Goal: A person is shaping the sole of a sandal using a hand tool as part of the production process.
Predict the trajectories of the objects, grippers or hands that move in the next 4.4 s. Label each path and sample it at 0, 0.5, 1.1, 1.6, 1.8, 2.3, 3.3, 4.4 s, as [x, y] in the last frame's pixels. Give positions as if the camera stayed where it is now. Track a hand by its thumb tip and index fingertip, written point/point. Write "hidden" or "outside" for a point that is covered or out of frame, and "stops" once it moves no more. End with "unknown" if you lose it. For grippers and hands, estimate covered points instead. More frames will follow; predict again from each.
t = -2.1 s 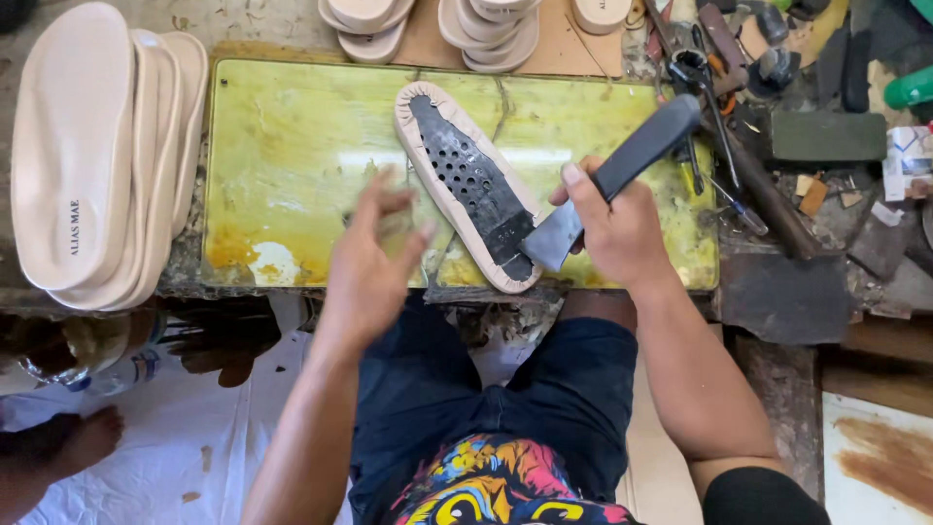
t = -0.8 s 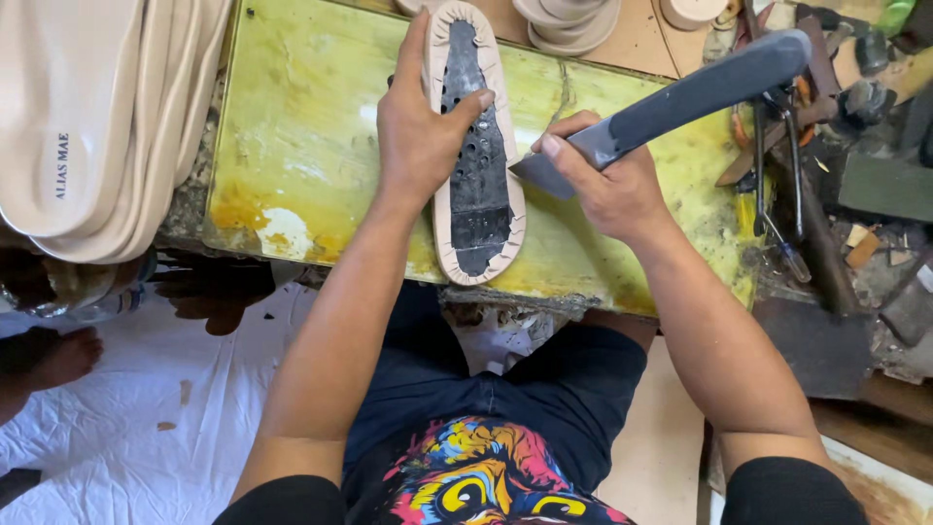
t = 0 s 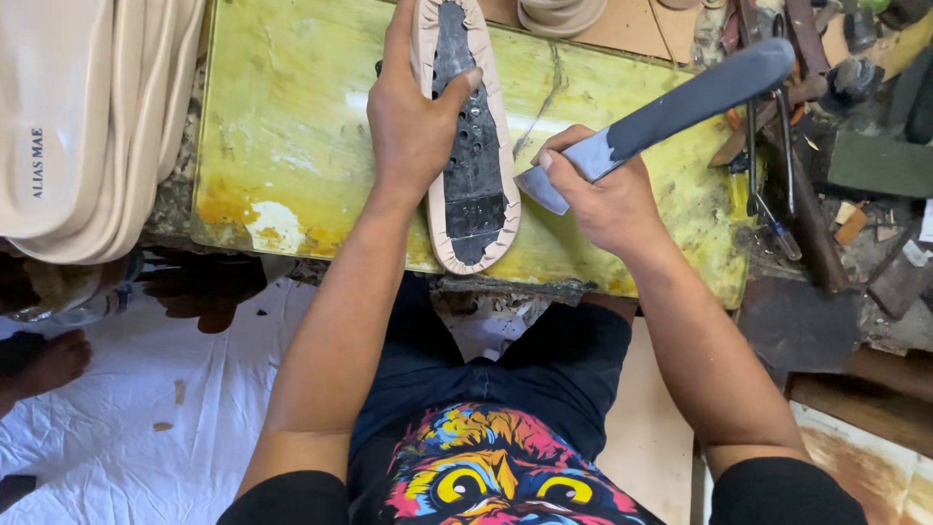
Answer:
black-handled skiving knife: [653, 124] [664, 202] [694, 166] [680, 164] [676, 186] [660, 183] [667, 229] [669, 247]
beige sandal sole with black underside: [466, 134] [465, 132] [450, 117] [442, 104] [443, 107] [388, 175] [387, 220] [451, 350]
left hand: [472, 76]/outside [469, 71]/outside [442, 51]/outside [424, 41]/[330, 3] [421, 41]/[330, 7] [358, 144]/[235, 104] [406, 274]/[418, 192] [452, 350]/[406, 298]
right hand: [543, 156]/[544, 159] [556, 194]/[552, 197] [569, 173]/[569, 177] [570, 166]/[569, 172] [570, 182]/[571, 185] [553, 195]/[552, 200] [558, 236]/[552, 237] [559, 257]/[554, 258]

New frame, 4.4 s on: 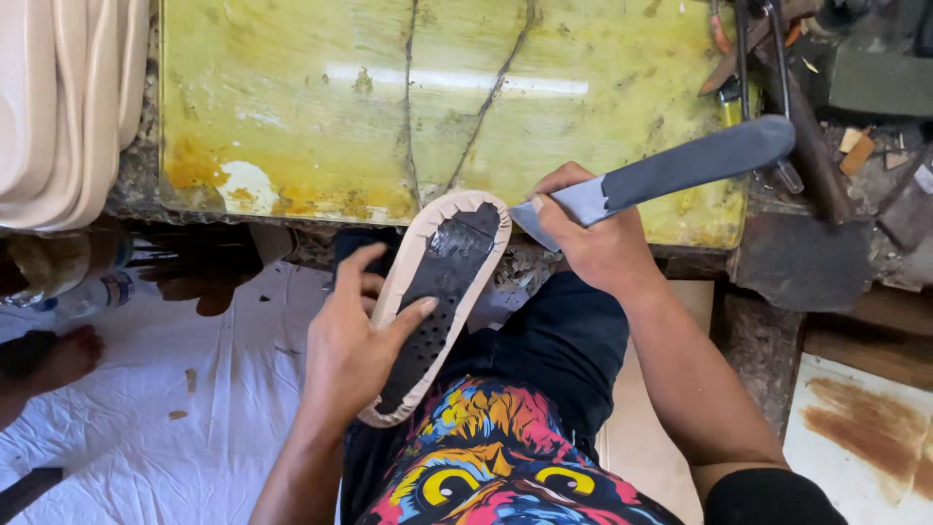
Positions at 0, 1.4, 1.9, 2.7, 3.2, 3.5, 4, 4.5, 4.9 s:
black-handled skiving knife: [653, 176] [651, 75] [665, 151] [662, 239] [826, 315] [786, 247] [766, 236] [757, 235] [773, 249]
beige sandal sole with black underside: [434, 303] [504, 266] [501, 264] [502, 259] [479, 291] [407, 230] outside outside outside
left hand: [435, 304]/[387, 255] [487, 260]/[475, 262] [474, 258]/[474, 273] [479, 260]/[475, 275] [453, 280]/[453, 271] [368, 227]/[354, 195] outside outside outside
right hand: [540, 199]/[535, 201] [549, 133]/[550, 134] [549, 179]/[544, 174] [554, 236]/[547, 229] [717, 246]/[718, 238] [709, 208]/[702, 207] [691, 202]/[684, 198] [676, 199]/[668, 195] [686, 202]/[676, 196]

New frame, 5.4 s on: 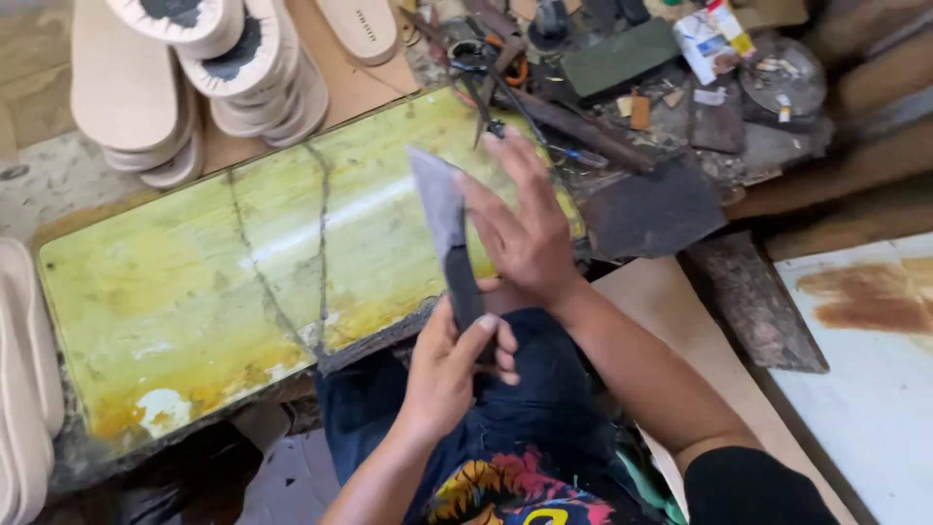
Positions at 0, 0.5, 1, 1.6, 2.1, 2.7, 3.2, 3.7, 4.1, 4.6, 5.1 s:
black-handled skiving knife: [455, 255] [567, 210] [650, 109] [660, 118] [700, 7] [733, 227] [738, 246] [755, 229] [759, 301] [666, 376] [402, 314]
left hand: [491, 317]/[497, 288] [547, 412]/[506, 322] [334, 430]/[325, 432] [323, 390]/[280, 403] [309, 394]/[291, 389] [307, 398]/[283, 388] [307, 403]/[291, 389] [312, 395]/[300, 382] [308, 401]/[288, 385] [311, 402]/[277, 406] [442, 389]/[453, 375]
right hand: [463, 216]/[457, 183] [569, 246]/[578, 196] [660, 116]/[660, 80] [665, 103]/[655, 99] [688, 45]/[694, 10] [750, 206]/[729, 216] [735, 256]/[730, 234] [727, 250]/[704, 252] [763, 302]/[760, 297] [654, 374]/[656, 352] [404, 348]/[397, 298]

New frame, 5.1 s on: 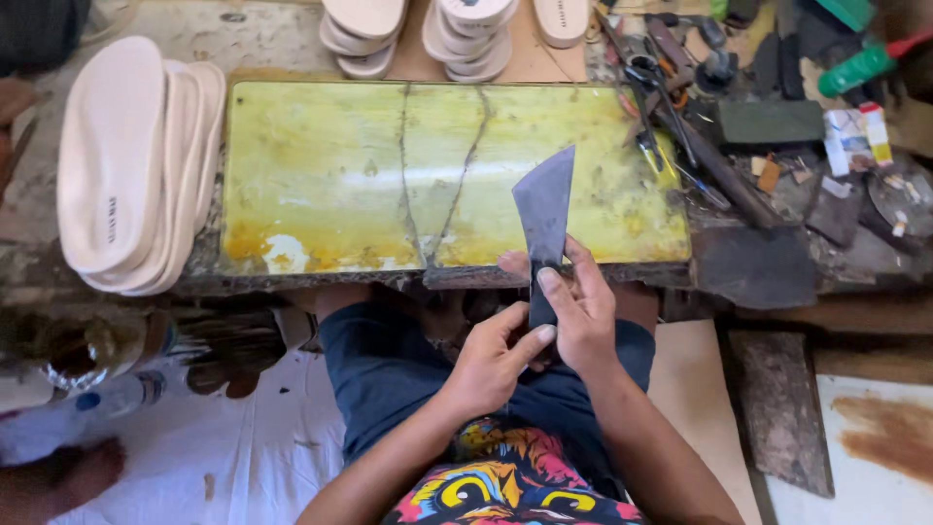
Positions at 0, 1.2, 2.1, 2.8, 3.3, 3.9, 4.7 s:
black-handled skiving knife: [545, 255] [629, 201] [800, 299] [579, 133] [593, 144] [561, 136] [639, 206]
beige sandal sole with black underside: [111, 155] [17, 146] [414, 186] [471, 184] [474, 190] [473, 193] [475, 201]
left hand: [546, 334]/[555, 328] [2, 194]/outside [367, 122]/[349, 99] [473, 146]/[436, 98] [474, 150]/[439, 123] [475, 151]/[439, 129] [472, 153]/[431, 140]
right hand: [547, 280]/[555, 238] [585, 181]/[593, 180] [748, 277]/[740, 272] [526, 178]/[528, 181] [521, 195]/[523, 201] [508, 187]/[511, 193] [552, 233]/[549, 236]

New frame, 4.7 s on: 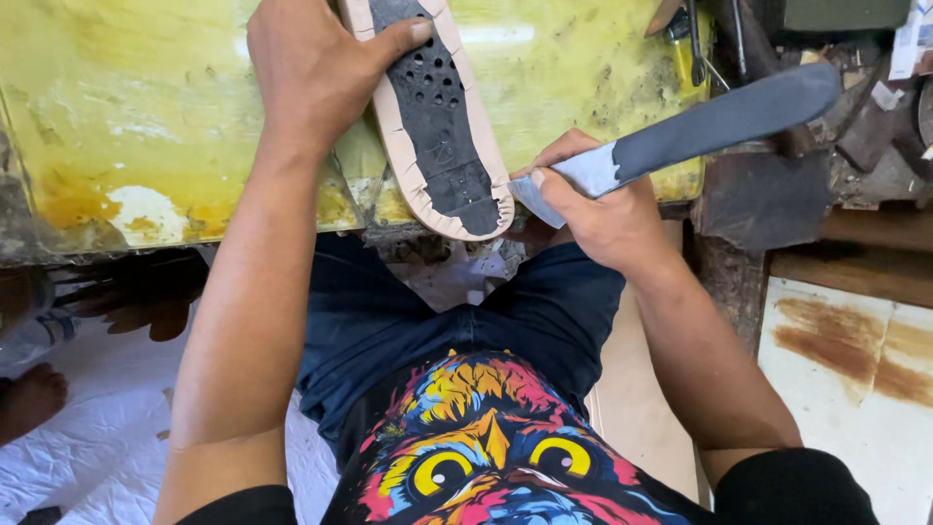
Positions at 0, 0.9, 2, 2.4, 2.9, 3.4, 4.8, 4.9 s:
black-handled skiving knife: [671, 141] [645, 97] [640, 232] [769, 269] [685, 77] outside [605, 49] [578, 16]
beige sandal sole with black underside: [430, 99] [342, 99] [342, 280] [358, 268] [365, 185] [364, 184] [441, 218] [450, 201]
left hand: [422, 26]/outside [257, 11]/outside [306, 327]/[174, 359] [242, 330]/[226, 298] [274, 266]/[293, 254] [281, 257]/[287, 250] [451, 292]/[451, 259] [463, 275]/[465, 250]
right hand: [542, 173]/[536, 175] [512, 156]/[511, 161] [516, 218]/[512, 215] [653, 213]/[655, 207] [555, 91]/[550, 88] [488, 47]/[485, 53] [500, 97]/[499, 100] [502, 76]/[498, 80]

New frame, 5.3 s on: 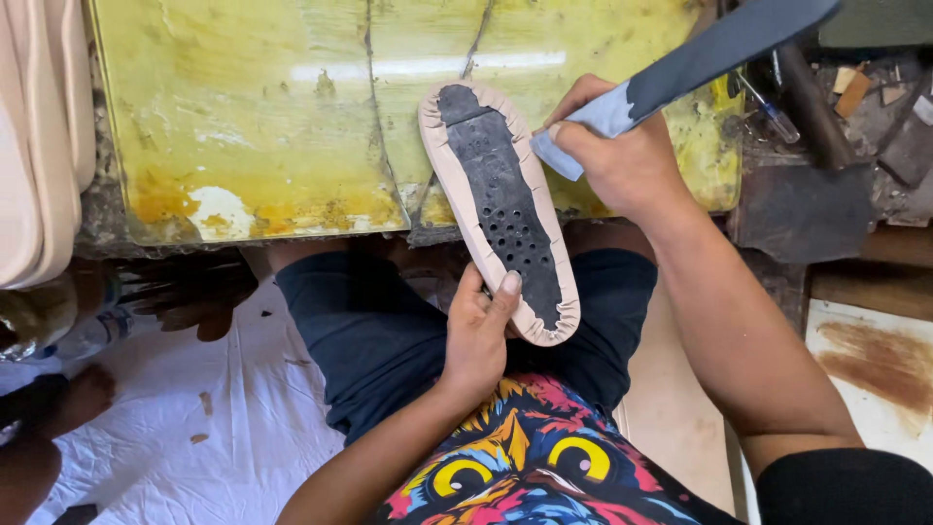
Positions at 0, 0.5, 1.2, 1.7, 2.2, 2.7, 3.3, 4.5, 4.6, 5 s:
black-handled skiving knife: [674, 76] [695, 181] [790, 298] [661, 192] outside outside outside [786, 291] [765, 322] [787, 269]
beige sandal sole with black underside: [499, 211] [514, 220] [466, 137] stops
left hand: [513, 279]/[511, 254] [551, 290]/[547, 268] [564, 328]/[590, 325] [674, 298]/[664, 287] [554, 354]/[554, 302] [274, 273]/[264, 278] [276, 286]/[266, 268] [311, 260]/[304, 261] [307, 258]/[303, 261] [309, 287]/[307, 253]
right hand: [557, 128]/[553, 132] [562, 198]/[552, 191] [723, 202]/[724, 190] [713, 209]/[756, 142] [931, 112]/outside outside outside [761, 301]/[809, 287] [738, 335]/[770, 314] [796, 275]/[765, 280]

